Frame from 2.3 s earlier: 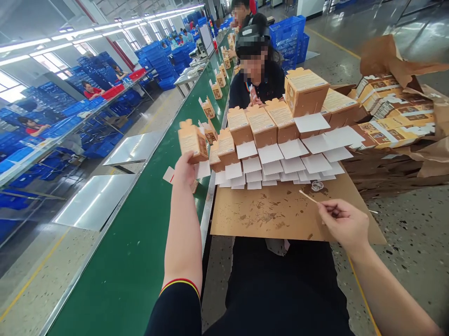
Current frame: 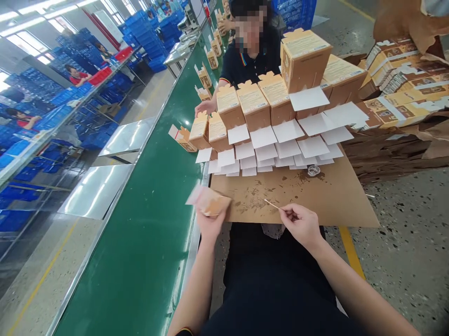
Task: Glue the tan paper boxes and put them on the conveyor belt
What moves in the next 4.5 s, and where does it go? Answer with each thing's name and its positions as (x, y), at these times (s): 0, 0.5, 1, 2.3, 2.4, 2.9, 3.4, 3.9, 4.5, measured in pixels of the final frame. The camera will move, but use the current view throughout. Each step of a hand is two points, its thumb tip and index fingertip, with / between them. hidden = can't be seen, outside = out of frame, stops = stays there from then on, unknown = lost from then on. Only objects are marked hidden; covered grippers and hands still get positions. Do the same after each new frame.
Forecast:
tan paper box: (210, 202) (177, 166) stops
tan paper box: (200, 132) (200, 132) (203, 131) (226, 191) (227, 192) (237, 198) (168, 206) (178, 199) (178, 199)
tan paper box: hidden hidden hidden hidden hidden (200, 130) (200, 130) (200, 130) (175, 150)
thin wooden glue stick: (274, 205) (285, 197) (291, 196) (258, 211) (260, 203) (276, 206) (282, 198) (295, 191) (324, 173)
left hand: (224, 207)/(205, 200) (177, 209)/(153, 214) (198, 126)/(195, 135) (238, 200)/(223, 191) (241, 202)/(224, 192) (249, 208)/(231, 202) (185, 206)/(160, 210) (172, 149)/(168, 147) (179, 160)/(183, 153)
right hand: (280, 209)/(280, 217) (290, 201)/(292, 208) (296, 200)/(297, 206) (266, 214)/(267, 221) (268, 209)/(268, 216) (282, 211)/(283, 218) (287, 202)/(288, 209) (301, 196)/(303, 202) (326, 178)/(331, 184)

